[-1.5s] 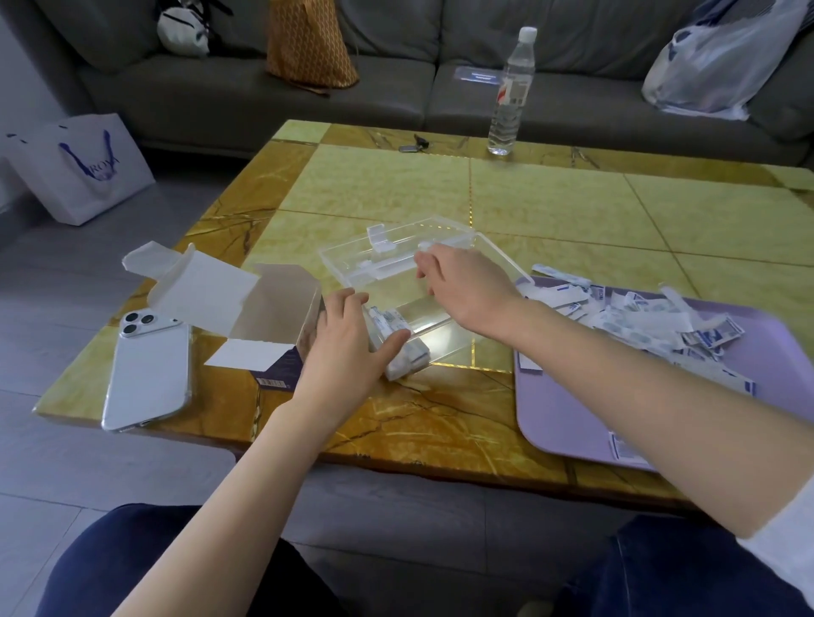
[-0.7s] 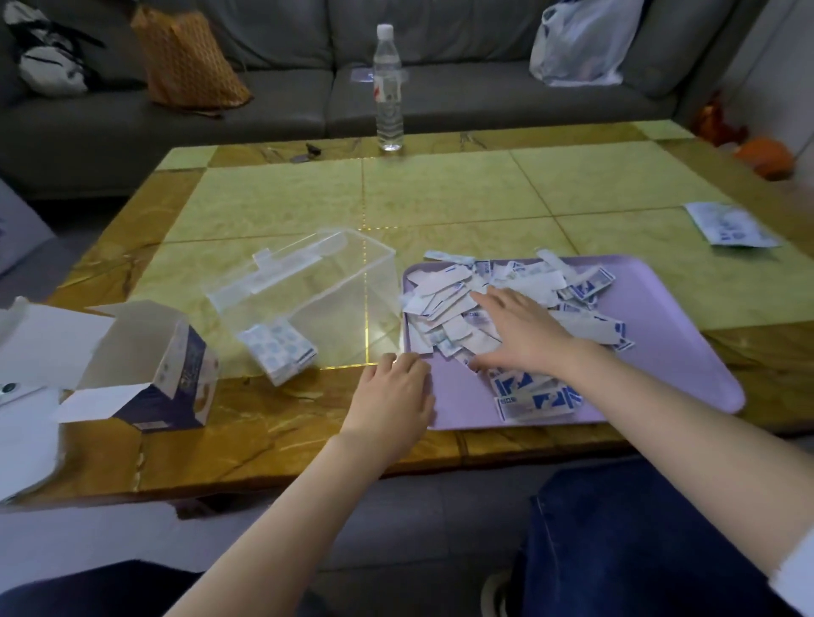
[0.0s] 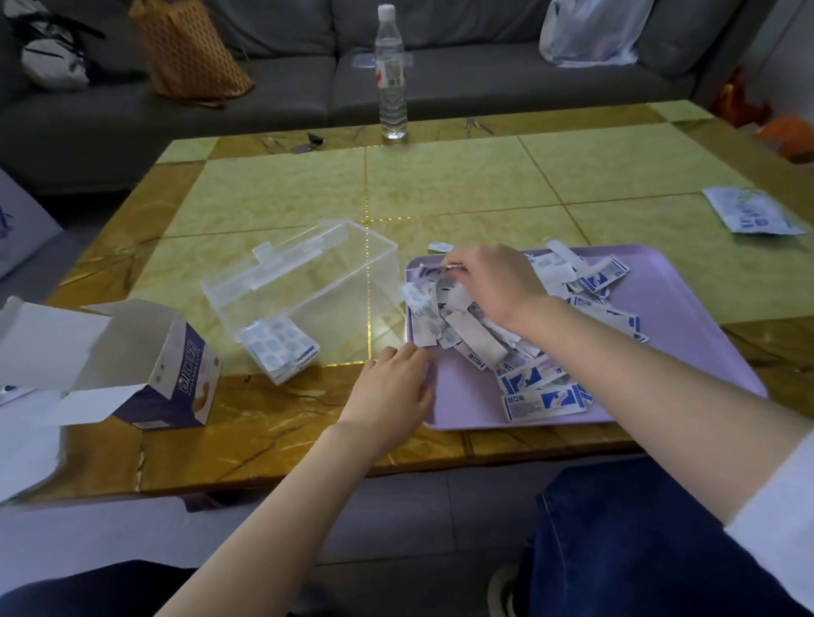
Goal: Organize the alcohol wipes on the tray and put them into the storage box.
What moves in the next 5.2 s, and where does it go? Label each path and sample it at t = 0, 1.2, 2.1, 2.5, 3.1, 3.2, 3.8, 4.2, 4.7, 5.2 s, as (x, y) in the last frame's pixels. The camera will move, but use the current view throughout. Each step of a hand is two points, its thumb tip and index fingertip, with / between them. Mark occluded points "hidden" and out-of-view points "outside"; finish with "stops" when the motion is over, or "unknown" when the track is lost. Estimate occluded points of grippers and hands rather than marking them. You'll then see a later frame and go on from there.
small stack of blue-and-white wipe packets: (453, 270) (465, 357) (448, 362) (451, 350) (324, 247) (306, 234) (299, 313) (286, 331) (294, 336) (294, 339)
left hand: (434, 372)/(435, 352) (458, 367)/(445, 347) (421, 371)/(436, 350) (418, 346)/(425, 346) (274, 282)/(264, 244) (243, 301)/(239, 267) (254, 337)/(223, 309) stops
right hand: (451, 261)/(444, 265) (478, 358)/(462, 349) (487, 365)/(449, 349) (459, 351)/(447, 337) (341, 246)/(343, 249) (321, 231)/(323, 246) (313, 311)/(309, 309) (286, 323)/(299, 324) (283, 323)/(302, 335) (276, 283)/(287, 280)

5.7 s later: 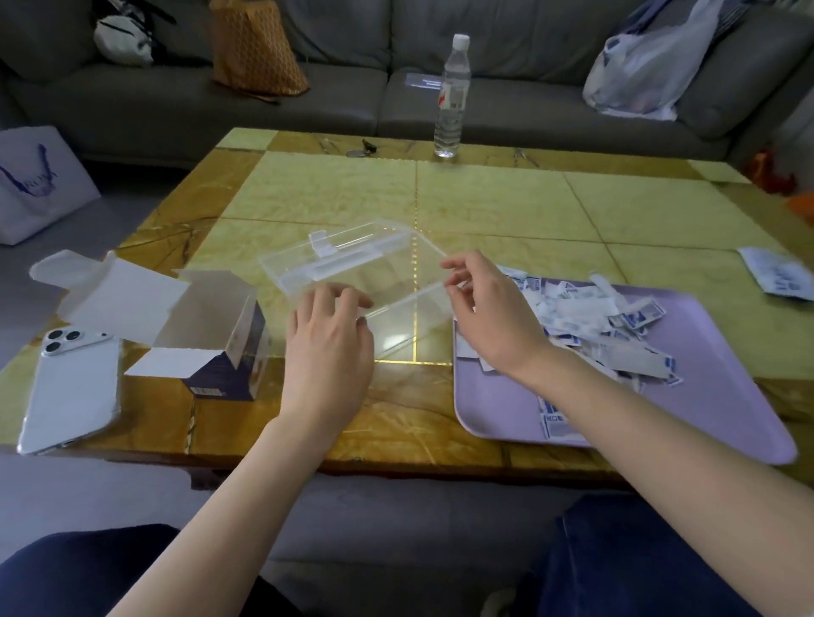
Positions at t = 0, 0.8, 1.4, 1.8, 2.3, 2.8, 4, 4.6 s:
small stack of blue-and-white wipe packets: hidden hidden (547, 305) (497, 341) (504, 339) (506, 325) (511, 370) (509, 370)
left hand: (355, 321)/(362, 305) (493, 396)/(490, 401) (494, 353)/(499, 339) (487, 352)/(486, 339) (472, 331)/(480, 327) (475, 306)/(485, 313) (482, 369)/(488, 372) (499, 371)/(499, 360)
right hand: (453, 281)/(443, 262) (555, 360)/(558, 333) (560, 291)/(558, 286) (508, 345)/(498, 324) (529, 353)/(524, 349) (523, 356)/(512, 348) (515, 384)/(522, 350) (525, 383)/(507, 347)

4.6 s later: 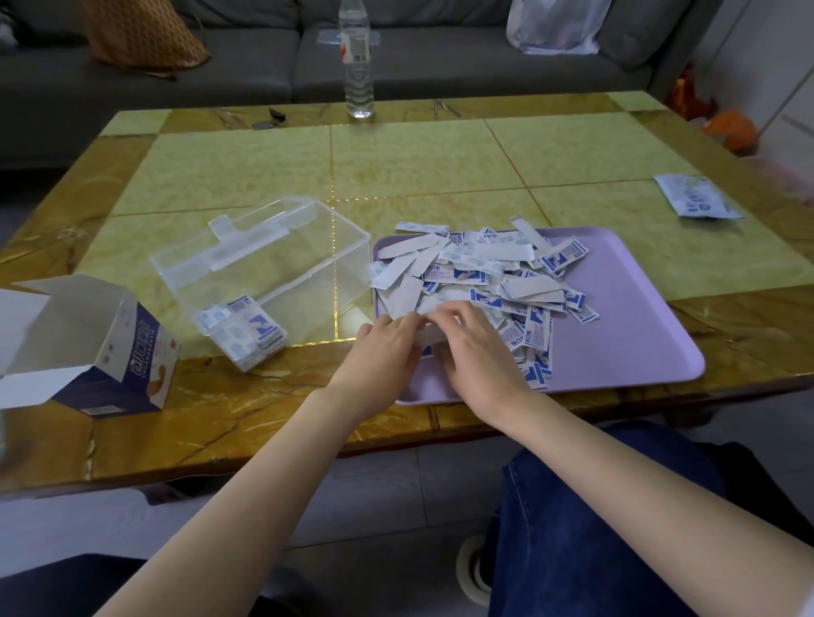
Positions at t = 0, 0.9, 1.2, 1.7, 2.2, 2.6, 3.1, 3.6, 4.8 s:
small stack of blue-and-white wipe packets: (430, 333) (419, 345) (430, 343) (439, 348) (422, 328) (317, 272) (226, 223) (268, 284) (263, 305)
left hand: (418, 335)/(420, 325) (398, 354)/(407, 337) (422, 354)/(416, 333) (424, 354)/(417, 333) (394, 325)/(403, 316) (307, 260)/(306, 261) (206, 312)/(196, 288) (206, 312)/(177, 284) (208, 314)/(181, 287)
right hand: (447, 343)/(425, 310) (447, 354)/(423, 325) (446, 354)/(427, 331) (457, 340)/(433, 337) (448, 327)/(423, 320) (334, 272)/(343, 269) (247, 218)/(252, 221) (306, 276)/(297, 280) (263, 267)/(279, 281)

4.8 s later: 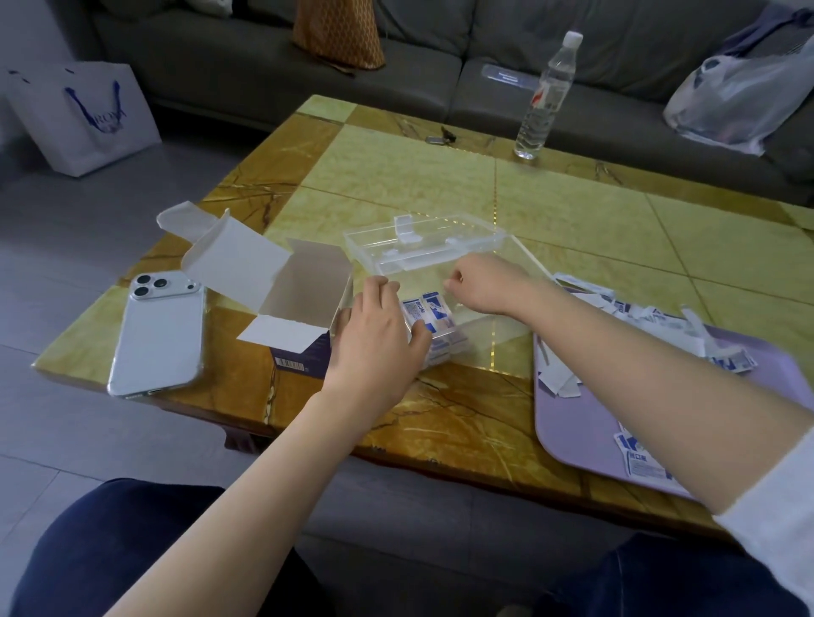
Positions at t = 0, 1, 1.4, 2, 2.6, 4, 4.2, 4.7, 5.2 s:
small stack of blue-and-white wipe packets: hidden hidden hidden hidden hidden (647, 421) (641, 417) (647, 360) (624, 382)
left hand: (418, 313)/(394, 278) (414, 313)/(392, 279) (413, 313)/(392, 280) (415, 312)/(395, 278) (420, 314)/(423, 280) (589, 400)/(588, 382) (590, 402)/(591, 381) (586, 407)/(590, 389) (647, 407)/(581, 365)
right hand: (449, 279)/(465, 298) (424, 286)/(453, 358) (423, 276)/(446, 344) (454, 286)/(441, 275) (518, 259)/(514, 267) (632, 440)/(647, 398) (627, 435)/(636, 416) (649, 354)/(688, 376) (628, 387)/(641, 400)

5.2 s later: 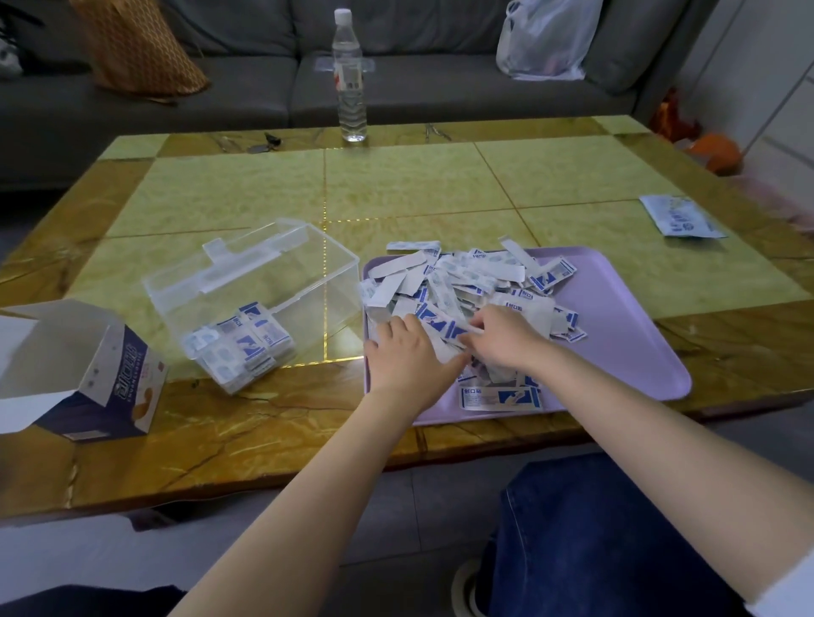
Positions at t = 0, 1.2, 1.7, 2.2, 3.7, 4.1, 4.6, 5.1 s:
small stack of blue-and-white wipe packets: (448, 329) (408, 309) (402, 306) (395, 311) (415, 335) (421, 350) (399, 333) (408, 321)
left hand: (467, 346)/(411, 327) (390, 334)/(403, 334) (405, 345)/(412, 325) (394, 321)/(365, 290) (389, 326)/(401, 325) (420, 357)/(414, 361) (352, 335)/(371, 329) (372, 328)/(380, 323)
right hand: (454, 332)/(470, 340) (413, 321)/(416, 317) (411, 324)/(417, 307) (415, 332)/(427, 329) (431, 353)/(425, 344) (439, 352)/(428, 323) (449, 347)/(429, 327) (460, 332)/(454, 341)

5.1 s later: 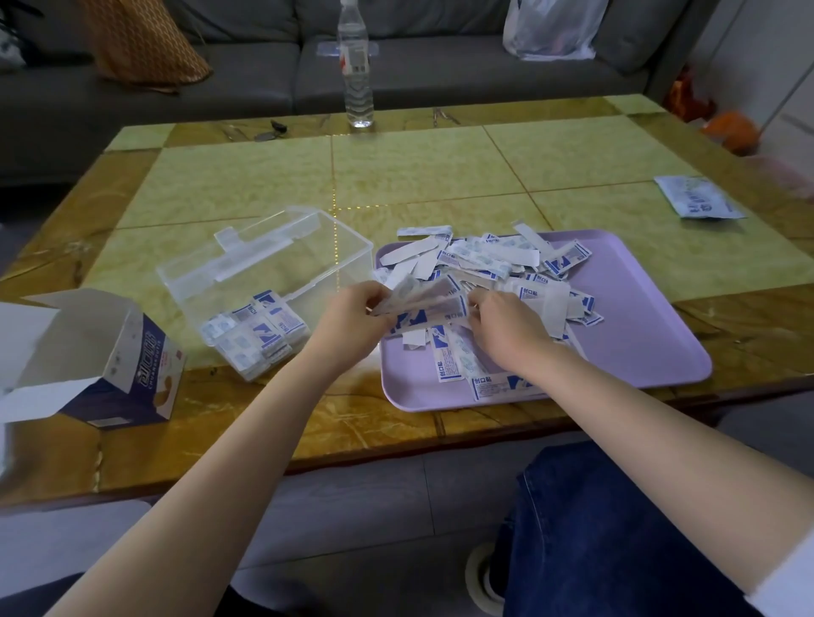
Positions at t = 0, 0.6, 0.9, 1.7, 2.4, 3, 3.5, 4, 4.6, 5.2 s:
small stack of blue-and-white wipe packets: (424, 307) (431, 313) (431, 337) (422, 341) (434, 326) (332, 292) (269, 249) (298, 293) (289, 304) (268, 303)
left hand: (388, 314)/(396, 308) (403, 323)/(399, 328) (416, 335)/(416, 319) (403, 347)/(417, 323) (407, 327)/(413, 323) (307, 275)/(312, 277) (231, 309)/(229, 306) (237, 313)/(235, 310) (240, 313)/(235, 308) (245, 305)/(239, 298)
right hand: (475, 317)/(469, 326) (463, 333)/(447, 278) (447, 348)/(437, 308) (443, 331)/(430, 321) (456, 328)/(440, 316) (342, 292)/(337, 295) (305, 246)/(308, 258) (320, 289)/(318, 289) (299, 300)/(307, 301) (273, 229)/(267, 227)

